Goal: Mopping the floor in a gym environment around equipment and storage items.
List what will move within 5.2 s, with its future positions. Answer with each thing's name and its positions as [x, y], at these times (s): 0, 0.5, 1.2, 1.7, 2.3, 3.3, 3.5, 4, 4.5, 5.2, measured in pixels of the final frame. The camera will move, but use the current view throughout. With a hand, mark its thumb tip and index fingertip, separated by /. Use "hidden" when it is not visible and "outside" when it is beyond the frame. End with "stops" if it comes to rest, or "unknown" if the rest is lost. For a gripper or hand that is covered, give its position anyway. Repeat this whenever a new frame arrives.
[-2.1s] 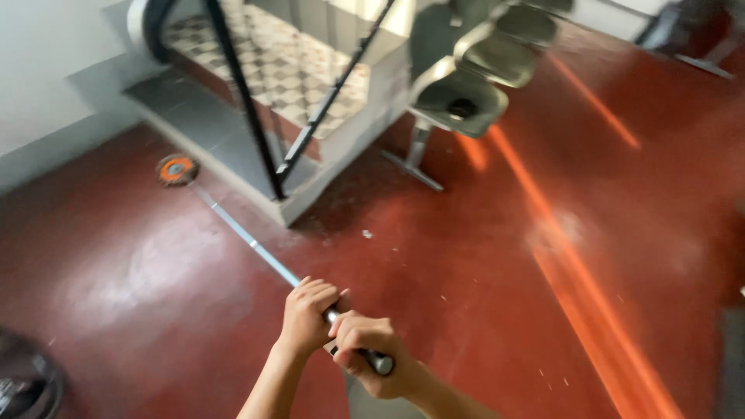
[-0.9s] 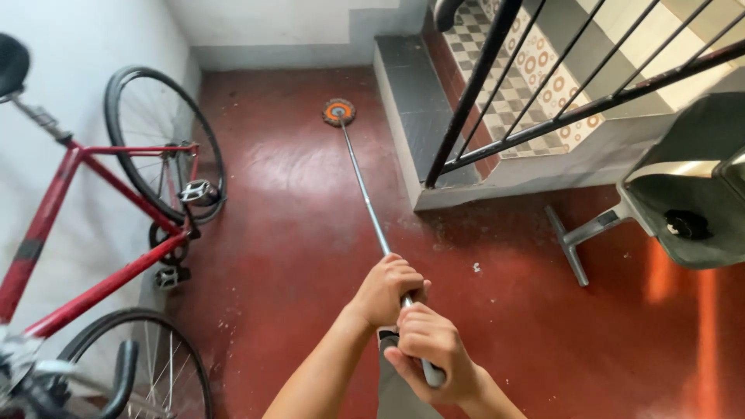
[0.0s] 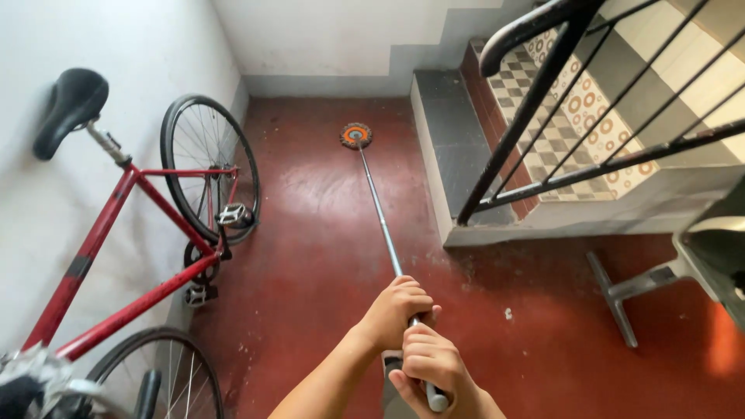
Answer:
long-handled mop with round orange head: [382, 219] [378, 118] [264, 106] [342, 145] [363, 188] [424, 213] [433, 224] [404, 143] [405, 243] [393, 182]
left hand: [436, 313]/[421, 321] [426, 189]/[423, 193] [309, 181]/[299, 182] [375, 212]/[376, 199] [397, 265]/[390, 259] [452, 297]/[452, 286] [448, 303]/[454, 290] [379, 223]/[395, 196] [415, 328]/[428, 324] [385, 241]/[415, 223]
right hand: [392, 377]/[415, 388] [409, 203]/[415, 210] [277, 186]/[278, 186] [345, 220]/[352, 224] [365, 301]/[375, 309] [485, 392]/outside outside [421, 234]/[425, 237] outside [393, 285]/[400, 277]

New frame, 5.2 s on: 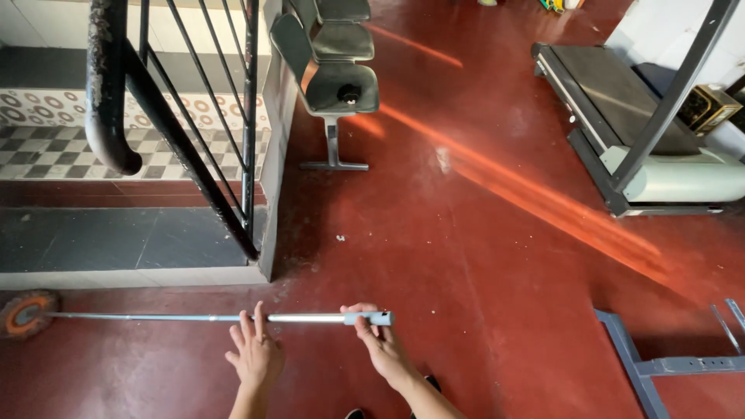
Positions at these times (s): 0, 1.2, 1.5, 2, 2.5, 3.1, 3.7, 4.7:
long-handled mop with round orange head: [214, 318] [269, 320] [377, 300] [478, 294] [500, 283] [657, 279] [585, 280] [516, 263]
left hand: [272, 342]/[260, 303] [304, 323]/[294, 312] [409, 304]/[396, 300] [495, 303]/[497, 299] [498, 289]/[501, 282] [616, 294]/[628, 272] [562, 306]/[577, 288] [546, 300]/[541, 291]
right hand: [362, 320]/[352, 314] [428, 318]/[425, 332] [559, 288]/[552, 280] [554, 302]/[548, 298] [588, 287]/[588, 285] outside outside [608, 329]/[627, 332]

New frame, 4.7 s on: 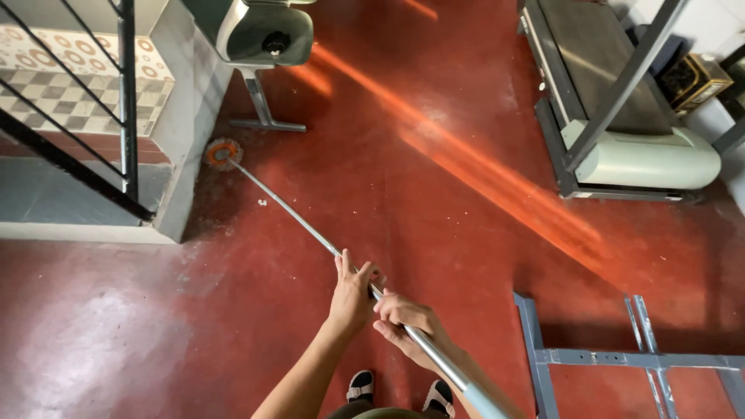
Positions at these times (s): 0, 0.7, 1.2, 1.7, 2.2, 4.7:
long-handled mop with round orange head: [326, 244] [312, 236] [375, 242] [500, 265] [445, 201] [404, 10]
left hand: [380, 284]/[375, 275] [343, 255]/[350, 245] [392, 274]/[395, 262] [552, 303]/[559, 293] [493, 258]/[482, 257] [451, 53]/[444, 52]
right hand: [377, 327]/[395, 332] [406, 408]/[410, 388] outside outside [539, 317]/[548, 323] [465, 67]/[467, 65]

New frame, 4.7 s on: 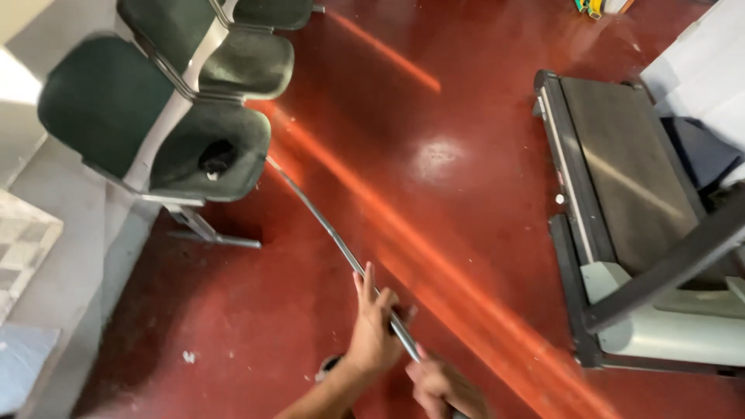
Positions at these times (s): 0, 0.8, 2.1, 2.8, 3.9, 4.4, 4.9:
long-handled mop with round orange head: [338, 240] [290, 121] [344, 11] outside outside outside outside
left hand: [409, 310]/[397, 311] [334, 242]/[319, 197] [358, 120]/[362, 93] [316, 68]/[325, 53] [395, 50]/[399, 24] [342, 39]/[341, 5] [318, 40]/[322, 13]
right hand: [419, 385]/[423, 384] [332, 226]/[332, 227] [368, 84]/[371, 90] [327, 46]/[336, 53] [398, 33]/[410, 36] outside outside

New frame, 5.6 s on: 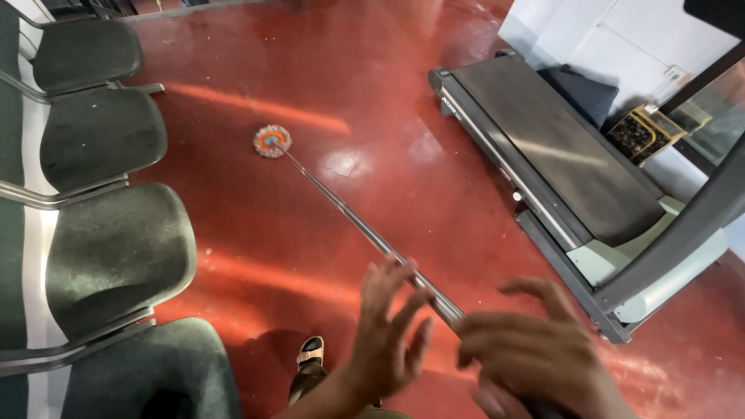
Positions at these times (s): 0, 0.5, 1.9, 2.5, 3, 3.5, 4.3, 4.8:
long-handled mop with round orange head: [347, 211] [326, 167] outside outside outside outside outside outside
left hand: [429, 320]/[428, 288] [381, 254]/[369, 221] [431, 51]/[429, 49] outside outside outside outside outside
right hand: [460, 366]/[486, 390] [369, 283]/[388, 287] [430, 19]/[434, 19] outside outside outside outside outside

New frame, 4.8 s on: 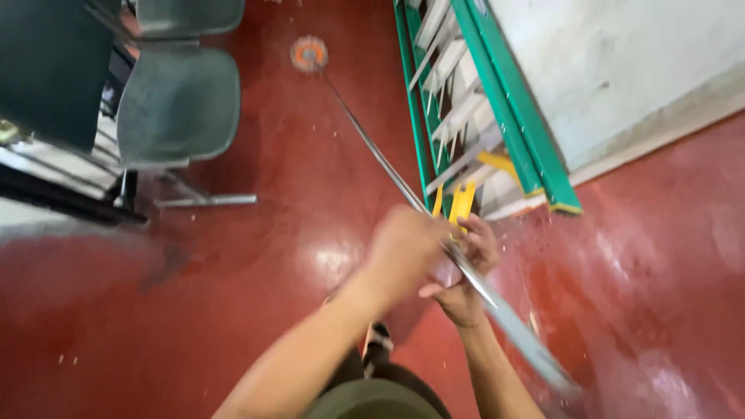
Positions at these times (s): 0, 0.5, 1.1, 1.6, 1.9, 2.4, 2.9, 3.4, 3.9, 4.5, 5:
long-handled mop with round orange head: [396, 177] [404, 134] [455, 41] outside outside outside outside [386, 12] [411, 85] [390, 136] [394, 197]
left hand: [443, 242]/[449, 239] [422, 162]/[452, 145] [464, 70]/[463, 56] outside outside outside outside [376, 54]/[373, 42] [407, 124]/[399, 99] [382, 150]/[376, 153] [405, 207]/[393, 207]
right hand: [420, 302]/[460, 246] [464, 177]/[439, 190] outside outside outside outside outside outside [512, 35]/[509, 61] [471, 150]/[463, 138] [518, 269]/[513, 257]

